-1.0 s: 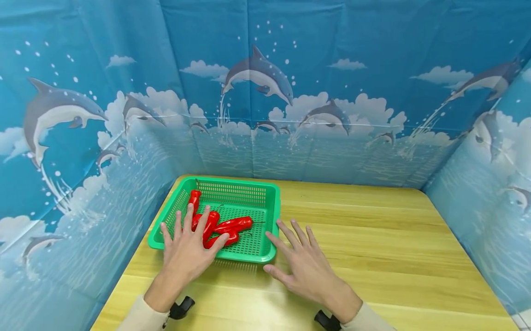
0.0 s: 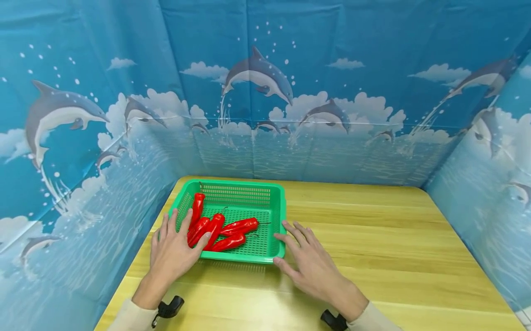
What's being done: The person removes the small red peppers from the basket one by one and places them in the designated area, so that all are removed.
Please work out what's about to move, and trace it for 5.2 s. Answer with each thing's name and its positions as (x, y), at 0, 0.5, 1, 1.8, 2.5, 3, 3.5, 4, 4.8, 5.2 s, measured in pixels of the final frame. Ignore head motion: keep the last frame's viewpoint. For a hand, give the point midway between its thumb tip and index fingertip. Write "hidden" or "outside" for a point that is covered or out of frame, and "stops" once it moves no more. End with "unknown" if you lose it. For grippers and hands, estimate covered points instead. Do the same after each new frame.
green plastic basket: (226, 221) (234, 221) (243, 222) (256, 222) (274, 223) (288, 227) (293, 229) stops
small red pepper: (241, 227) (247, 229) (254, 229) (266, 229) (283, 230) (296, 234) (300, 236) (300, 236) stops
small red pepper: (229, 243) (235, 245) (243, 245) (256, 244) (274, 247) (287, 250) (292, 253) stops
small red pepper: (214, 230) (219, 232) (226, 232) (238, 233) (255, 234) (268, 237) (272, 240) stops
left hand: (208, 221) (209, 223) (216, 224) (219, 223) (237, 224) (251, 230) (257, 230) stops
right hand: (282, 247) (290, 249) (299, 249) (314, 249) (333, 250) (350, 253) (345, 240) (321, 224) (307, 237) (308, 235)

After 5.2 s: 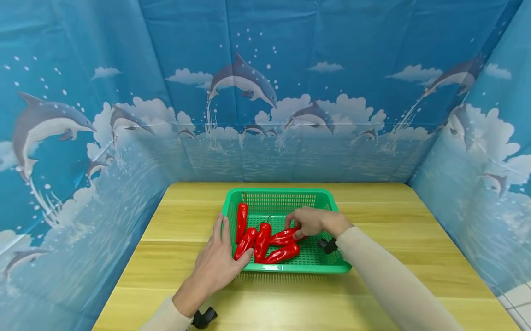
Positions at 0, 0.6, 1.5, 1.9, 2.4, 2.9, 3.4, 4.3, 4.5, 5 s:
small red pepper: (285, 236) (292, 224) (315, 204) (326, 200) (335, 198) (341, 198) (348, 200) (350, 211) stops
right hand: (297, 235) (303, 224) (324, 204) (336, 200) (347, 197) (355, 197) (363, 200) (366, 211) stops

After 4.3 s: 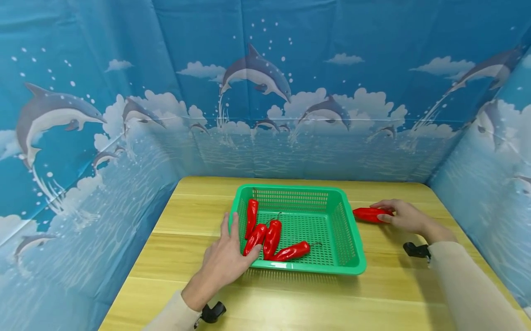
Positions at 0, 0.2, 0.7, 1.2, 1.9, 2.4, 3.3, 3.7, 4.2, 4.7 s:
small red pepper: (371, 215) (373, 215) (376, 213) (382, 214) stops
right hand: (381, 212) (381, 213) (379, 213) (380, 208) (365, 203) (352, 202) (327, 211) (316, 214) (309, 220) (304, 232)

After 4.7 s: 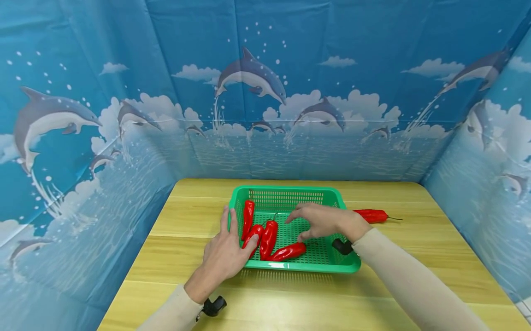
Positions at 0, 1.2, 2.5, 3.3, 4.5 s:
small red pepper: (290, 252) (284, 248) (283, 247) (281, 244) (294, 227)
right hand: (300, 233) (296, 246) (294, 246) (295, 242) (308, 228)

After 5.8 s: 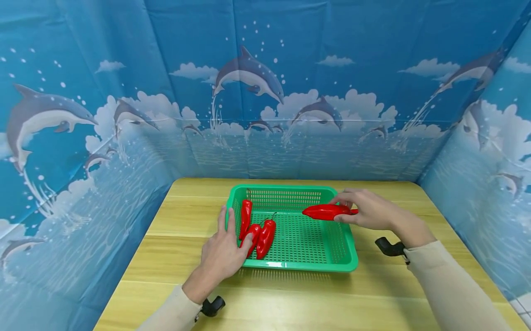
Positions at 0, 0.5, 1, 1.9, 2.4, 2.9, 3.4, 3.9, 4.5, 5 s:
small red pepper: (327, 212) (350, 212) (366, 214) (372, 228) stops
right hand: (339, 214) (361, 214) (380, 216) (383, 230) (386, 230) (385, 227) (374, 217) (336, 210) (289, 221) (278, 230)

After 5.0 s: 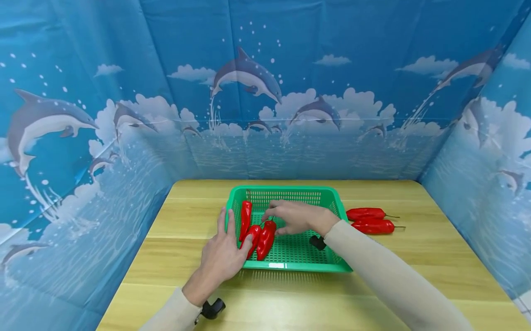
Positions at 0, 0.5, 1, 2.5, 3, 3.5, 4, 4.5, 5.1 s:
small red pepper: (265, 240) (268, 241) (270, 242) (275, 237) (277, 234) (278, 233) (280, 231) (282, 230) (285, 227)
right hand: (278, 230) (278, 236) (281, 240) (289, 235) (290, 233) (293, 232) (294, 231) (296, 230) (299, 227)

